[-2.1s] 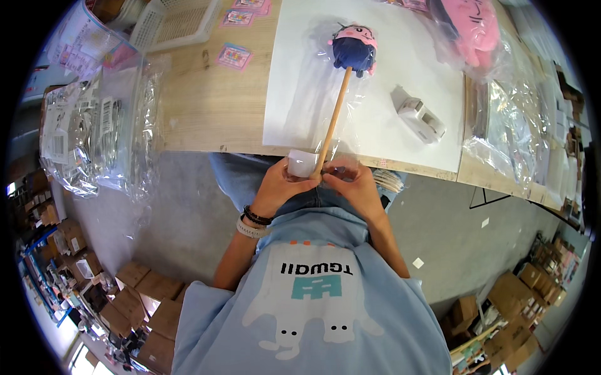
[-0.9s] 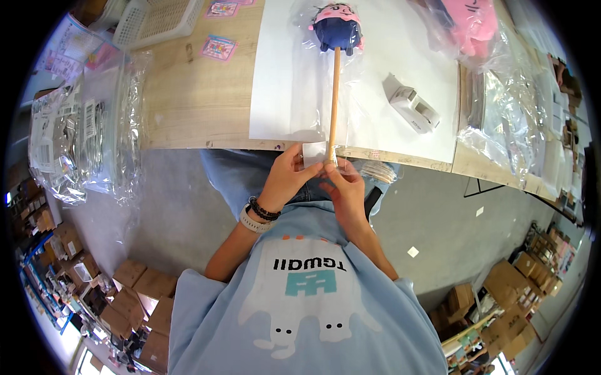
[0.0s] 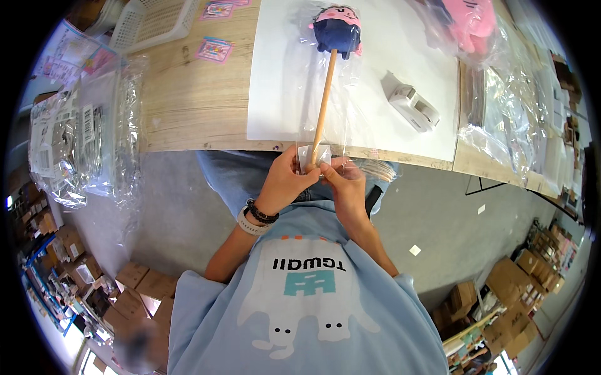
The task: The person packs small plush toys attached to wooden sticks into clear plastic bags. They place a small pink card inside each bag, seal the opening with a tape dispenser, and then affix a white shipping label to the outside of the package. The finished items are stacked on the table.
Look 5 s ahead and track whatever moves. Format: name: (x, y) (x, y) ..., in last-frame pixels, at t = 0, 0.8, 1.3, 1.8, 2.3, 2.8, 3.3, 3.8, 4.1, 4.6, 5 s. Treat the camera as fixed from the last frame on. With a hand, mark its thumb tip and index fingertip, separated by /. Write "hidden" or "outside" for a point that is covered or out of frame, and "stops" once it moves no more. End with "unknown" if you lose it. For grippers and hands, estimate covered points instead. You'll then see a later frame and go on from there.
plush toy on wooden stick in clear plastic bag: (330, 79) (313, 72) (315, 67) (328, 45) (327, 33) stops
small pink card: (215, 50) (215, 50) (215, 50) (215, 50) (215, 50) (215, 50) (215, 50) (213, 60) (244, 71) (355, 105) (345, 97)
left hand: (317, 171)/(315, 152) (306, 170)/(302, 145) (275, 143)/(275, 134) (311, 101)/(315, 70) (329, 77)/(335, 48) (342, 106)/(344, 75) (208, 62)/(221, 34) (214, 70)/(209, 53) (248, 92)/(239, 73) (333, 119)/(339, 90) (332, 140)/(336, 107)
right hand: (324, 165)/(321, 161) (338, 80)/(329, 86) (351, 75)/(346, 76) (353, 53)/(360, 38) (326, 117)/(341, 81) (342, 121)/(354, 88) (333, 132)/(338, 101) (315, 140)/(316, 110) (315, 146)/(317, 117) (357, 108)/(366, 98) (340, 130)/(347, 102)

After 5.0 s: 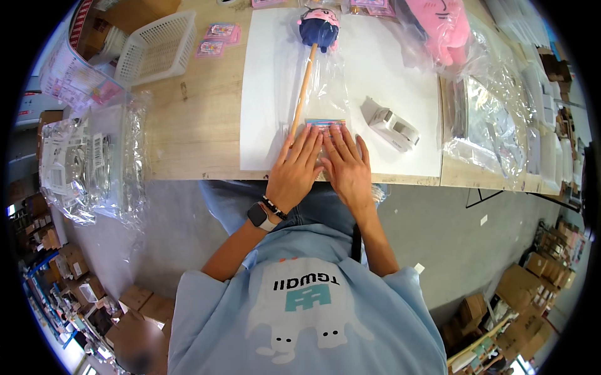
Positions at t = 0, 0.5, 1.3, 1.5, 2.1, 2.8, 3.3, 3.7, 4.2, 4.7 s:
white tape dispenser: (394, 129) (394, 129) (392, 126) (391, 136) (382, 156) (384, 135) (387, 138) (386, 139) (382, 136) (382, 136)
left hand: (320, 167)/(321, 136) (314, 174)/(323, 144) (345, 154)/(356, 135) (370, 143)/(383, 126) (364, 152)/(361, 146) (303, 124)/(298, 117) (301, 131)/(303, 119) (302, 133)/(300, 120) stops
right hand: (327, 157)/(330, 130) (327, 166)/(332, 138) (390, 141)/(403, 118) (390, 149)/(401, 126) (381, 170)/(389, 141) (388, 150)/(389, 123) (392, 153)/(396, 124) (391, 154)/(394, 126) (350, 177)/(350, 154) (318, 175)/(317, 147)

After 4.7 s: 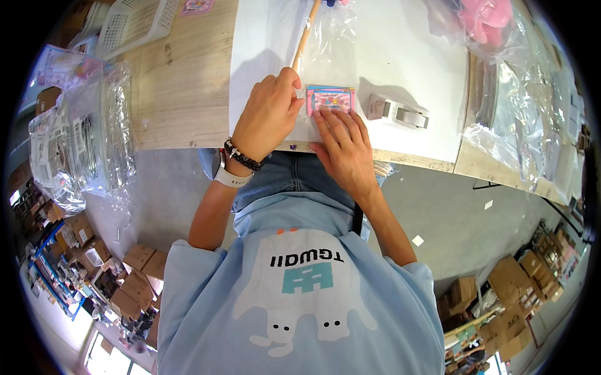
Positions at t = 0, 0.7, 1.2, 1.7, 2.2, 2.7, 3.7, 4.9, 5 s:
left hand: (300, 98)/(295, 85) (300, 97)/(298, 84) (303, 100)/(296, 91) (292, 100)/(289, 84) (316, 135)/(312, 102) (320, 135)/(313, 100) (331, 146)/(318, 98) (341, 143)/(338, 99) (345, 144)/(340, 99)
right hand: (318, 145)/(318, 114) (316, 138)/(318, 108) (315, 139)/(318, 107) (314, 138)/(318, 107) (318, 139)/(319, 113) (326, 141)/(324, 120) (407, 115)/(381, 94) stops

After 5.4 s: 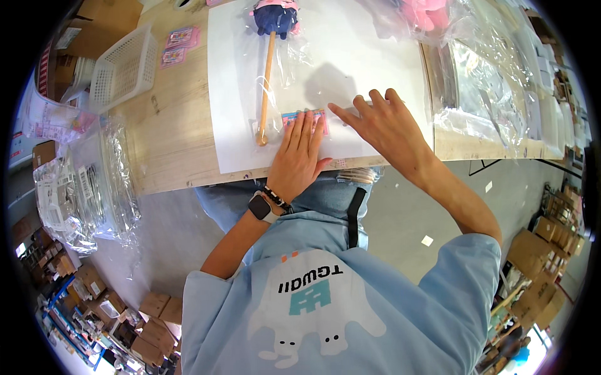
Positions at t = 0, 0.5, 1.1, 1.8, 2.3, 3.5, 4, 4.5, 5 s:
plush toy on wooden stick in clear plastic bag: (270, 56) (270, 56) (270, 56) (270, 56) (270, 56) (282, 67) stops
small pink card: (305, 122) (305, 122) (305, 122) (305, 122) (305, 122) (329, 126) stops
white tape dispenser: (351, 112) (360, 112) (379, 119) stops
left hand: (328, 157)/(319, 119) (330, 154)/(323, 117) (333, 154)/(325, 117) (343, 158)/(337, 119) (344, 154)/(336, 117) (325, 148)/(338, 122) (327, 152)/(337, 126) stops
right hand: (369, 119)/(338, 102) (376, 121)/(348, 103) (390, 137)/(368, 108) (348, 154)/(354, 137) (345, 139)/(350, 126) (357, 127)/(343, 117) (351, 130)/(342, 125) (349, 130)/(343, 129) (352, 129)/(347, 127)

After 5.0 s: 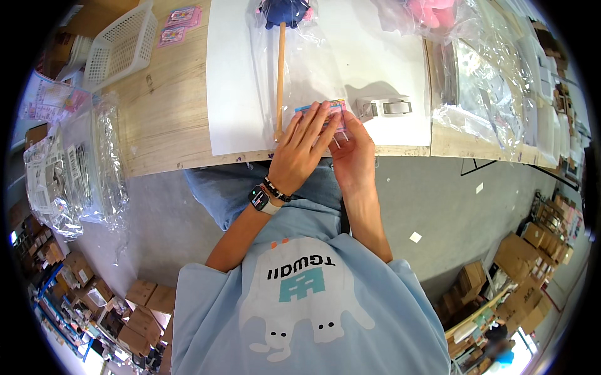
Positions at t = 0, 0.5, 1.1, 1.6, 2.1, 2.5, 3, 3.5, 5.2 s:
plush toy on wooden stick in clear plastic bag: (283, 50) (286, 49) (283, 51) (286, 50) (288, 49) (296, 51) (297, 52) (299, 53) (299, 73)
small pink card: (325, 114) (332, 118) (326, 119) (330, 122) (320, 126) (332, 125) (336, 123) (341, 123) (342, 148)
white tape dispenser: (384, 107) (384, 107) (384, 107) (384, 107) (384, 107) (384, 107) (388, 111) (383, 110) (406, 100)
left hand: (319, 139)/(331, 113) (310, 133)/(316, 109) (302, 136)/(310, 111) (339, 110)/(341, 96) (336, 122)/(326, 116) (345, 121)/(336, 113) (352, 118)/(340, 109) (354, 118)/(343, 109) (355, 138)/(360, 118)
right hand: (350, 116)/(346, 114) (357, 116)/(347, 110) (349, 118)/(342, 114) (352, 117)/(342, 111) (370, 124)/(383, 89) (380, 125)/(400, 84) (384, 126)/(403, 85) (382, 126)/(388, 88) (368, 146)/(373, 129)

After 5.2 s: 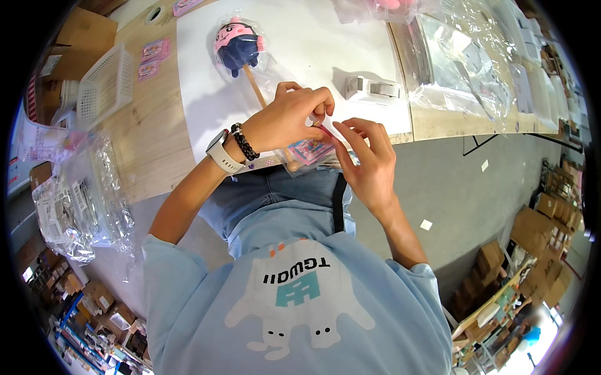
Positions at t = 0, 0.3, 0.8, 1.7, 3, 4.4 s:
plush toy on wooden stick in clear plastic bag: (256, 85) (254, 88) (255, 88) (233, 88) (200, 139) (200, 139)
small pink card: (311, 149) (313, 149) (320, 140) (324, 123) (275, 105) (275, 105)
white tape dispenser: (373, 90) (373, 90) (373, 90) (373, 90) (371, 88) (328, 103)
left hand: (326, 137)/(327, 116) (328, 139)/(329, 117) (328, 130)/(335, 103) (218, 50)/(187, 45) (282, 135)/(276, 112) (235, 108)/(230, 106)
right hand: (339, 142)/(338, 125) (339, 142)/(341, 127) (343, 128)/(340, 127) (337, 111)/(336, 101) (376, 106)/(380, 74) (337, 116)/(330, 86)

